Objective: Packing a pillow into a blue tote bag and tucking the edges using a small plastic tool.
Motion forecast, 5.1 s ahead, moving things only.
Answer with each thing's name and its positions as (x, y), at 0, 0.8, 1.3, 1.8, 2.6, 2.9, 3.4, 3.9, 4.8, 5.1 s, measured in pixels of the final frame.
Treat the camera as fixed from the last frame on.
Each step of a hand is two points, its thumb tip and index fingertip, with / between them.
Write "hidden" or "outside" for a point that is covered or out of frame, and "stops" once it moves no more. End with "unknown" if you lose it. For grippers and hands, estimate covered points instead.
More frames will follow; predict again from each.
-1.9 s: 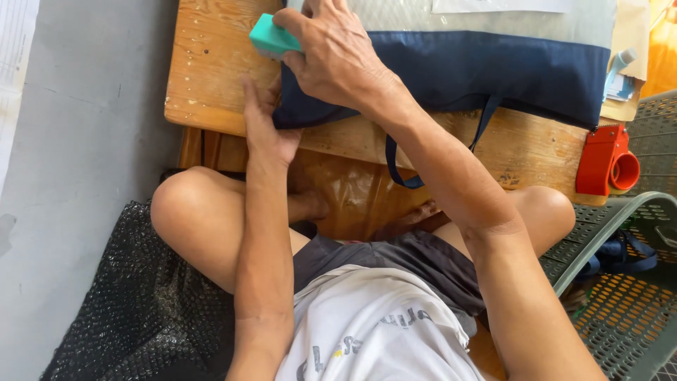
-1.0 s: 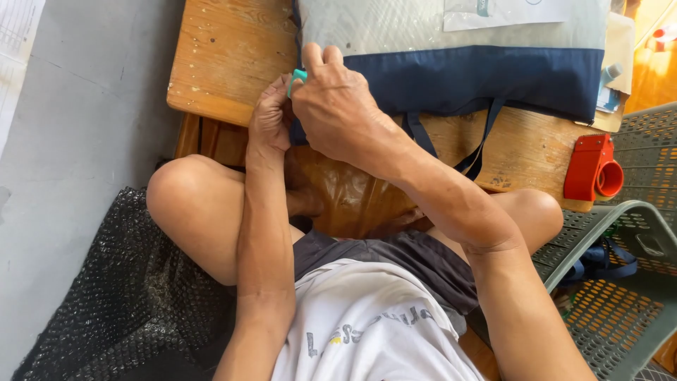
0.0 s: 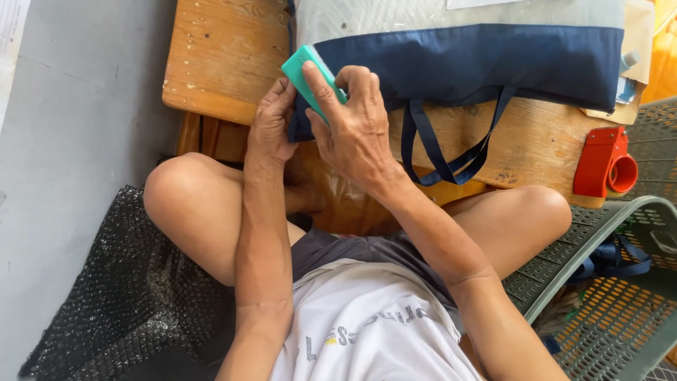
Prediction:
pillow in navy and clear tote bag: (455, 44) (458, 47) (455, 41) (452, 46) (451, 47) (447, 44) (439, 33) (425, 30) (458, 31) (468, 33)
small teal plastic brush: (314, 80) (303, 60) (564, 49) (328, 77) (522, 70) (391, 65) (560, 68) (605, 101) (609, 101) (591, 86)
left hand: (292, 81)/(298, 85) (297, 80)/(294, 72) (251, 99)/(297, 84) (303, 98)/(304, 103) (330, 89)/(325, 88) (335, 94)/(328, 91) (340, 91)/(336, 98) (334, 88)/(326, 96) (473, 67)/outside (477, 70)/outside
right hand: (312, 103)/(310, 65) (312, 85)/(289, 57) (539, 50)/(609, 36) (335, 95)/(355, 61) (496, 75)/(530, 70) (399, 74)/(407, 52) (530, 68)/(594, 56) (594, 90)/(636, 97) (618, 91)/(627, 84) (598, 80)/(600, 78)

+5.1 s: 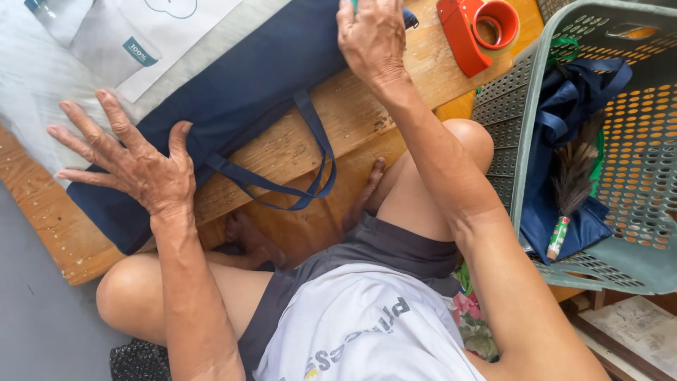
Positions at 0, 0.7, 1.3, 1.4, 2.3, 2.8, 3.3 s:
pillow in navy and clear tote bag: (185, 79) (187, 72) (192, 68) (194, 66) (185, 68) (188, 93) (167, 84)
small teal plastic brush: (350, 5) (400, 35) (395, 35) (367, 30) (361, 29) (381, 21) (165, 47)
left hand: (187, 124)/(100, 92) (350, 63)/outside (367, 56)/outside (367, 57)/outside (98, 40)/(6, 35) (34, 151)/(84, 177) (160, 108)/(81, 61)
right hand: outside (399, 32)/(405, 6) (389, 30)/outside (362, 47)/(388, 2) (355, 43)/(378, 7) (367, 13)/outside (185, 62)/(147, 34)

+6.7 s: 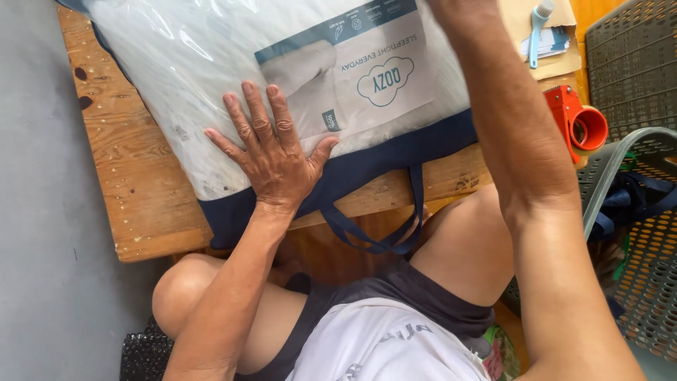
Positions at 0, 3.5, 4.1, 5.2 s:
pillow in navy and clear tote bag: (291, 95) (336, 89) (366, 89) (363, 85)
small teal plastic brush: hidden hidden (499, 83) (518, 46)
left hand: (340, 136)/(273, 90) (407, 117)/(337, 25) (410, 84)/(338, 39) (409, 95)/(345, 6)

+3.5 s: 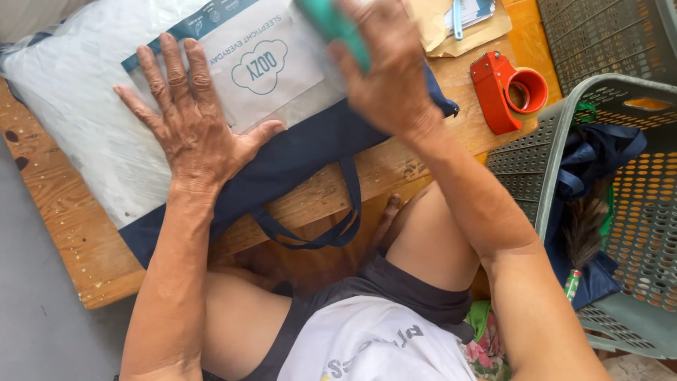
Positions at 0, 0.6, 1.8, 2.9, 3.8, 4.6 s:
pillow in navy and clear tote bag: (206, 106) (232, 101) (235, 97) stops
small teal plastic brush: hidden (406, 61) (421, 19) hidden hidden (421, 66)
left hand: (292, 119)/(190, 42) (271, 89)/(191, 57) (286, 97)/(195, 22) stops

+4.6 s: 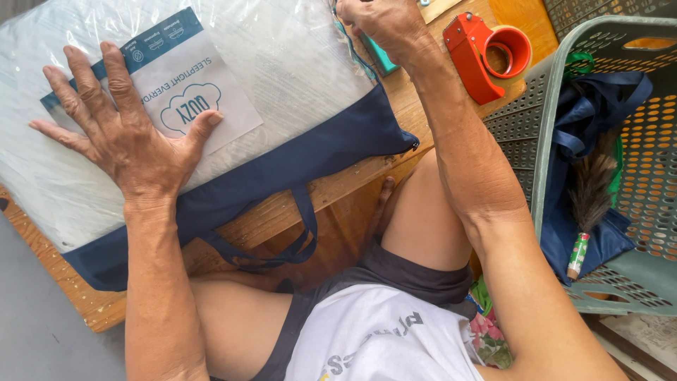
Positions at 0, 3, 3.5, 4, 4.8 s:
left hand: (222, 109)/(106, 45) (303, 9)/outside unknown
right hand: (343, 13)/(356, 15) (349, 35)/(330, 0) (346, 16)/(348, 5) (351, 24)/(343, 0) (355, 23)/outside

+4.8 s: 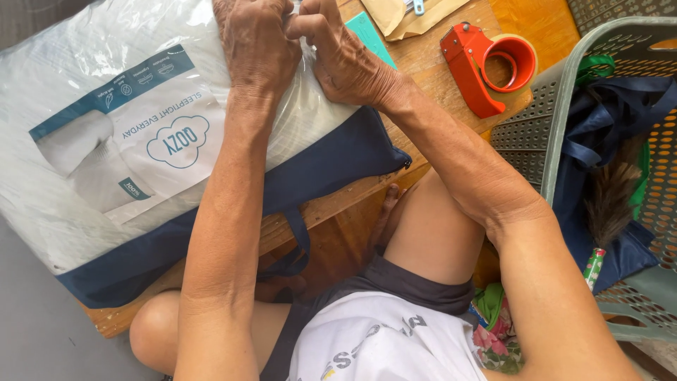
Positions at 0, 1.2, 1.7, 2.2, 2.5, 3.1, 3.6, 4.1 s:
small teal plastic brush: (371, 40) (371, 40) (371, 40) (371, 40) (371, 40) (371, 40) (371, 40) (355, 48)
left hand: (281, 31)/(286, 32) (300, 12)/(289, 14) (301, 5)/(290, 5) unknown
right hand: (330, 52)/(294, 34) (323, 32)/(316, 28) (340, 7)/(345, 4) (339, 12)/(353, 2) (336, 14)/(347, 10) (201, 126)/(204, 119) (215, 130)/(204, 107) (359, 65)/(370, 38)

